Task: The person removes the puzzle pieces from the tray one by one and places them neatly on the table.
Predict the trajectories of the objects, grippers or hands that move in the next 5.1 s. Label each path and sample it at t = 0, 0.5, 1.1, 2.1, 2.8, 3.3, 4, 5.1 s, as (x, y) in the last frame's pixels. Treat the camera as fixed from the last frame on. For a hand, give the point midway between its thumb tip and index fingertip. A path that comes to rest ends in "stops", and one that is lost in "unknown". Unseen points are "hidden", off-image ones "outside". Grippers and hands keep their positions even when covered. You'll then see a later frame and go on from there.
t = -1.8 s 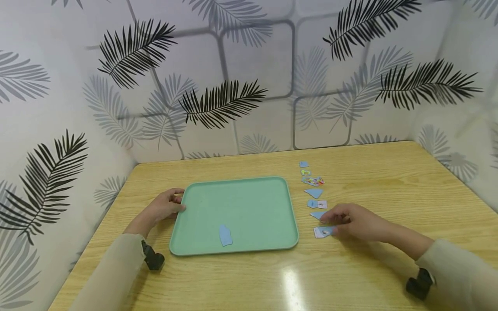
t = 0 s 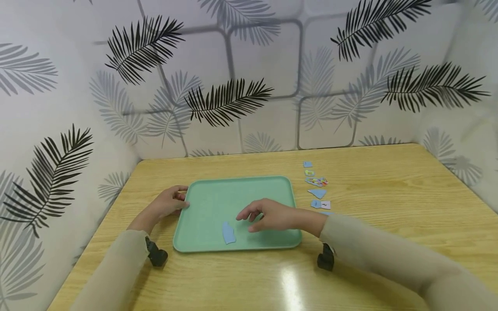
light blue tapered puzzle piece: (229, 233) (229, 233) (229, 233) (231, 236) (234, 234) (240, 226) (256, 223) (302, 222)
right hand: (245, 219) (234, 221) (231, 224) (233, 231) (237, 228) (243, 221) (257, 219) (298, 217)

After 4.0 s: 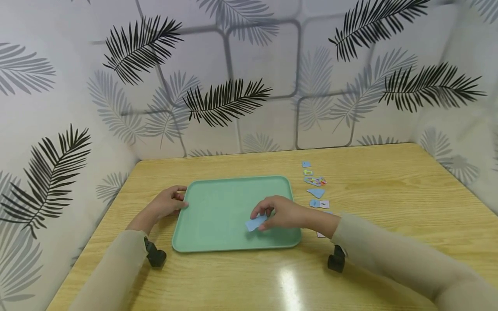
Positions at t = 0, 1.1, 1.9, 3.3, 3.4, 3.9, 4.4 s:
light blue tapered puzzle piece: (255, 223) (301, 221) (326, 235) (334, 246) stops
right hand: (256, 219) (297, 216) (319, 228) (327, 238) stops

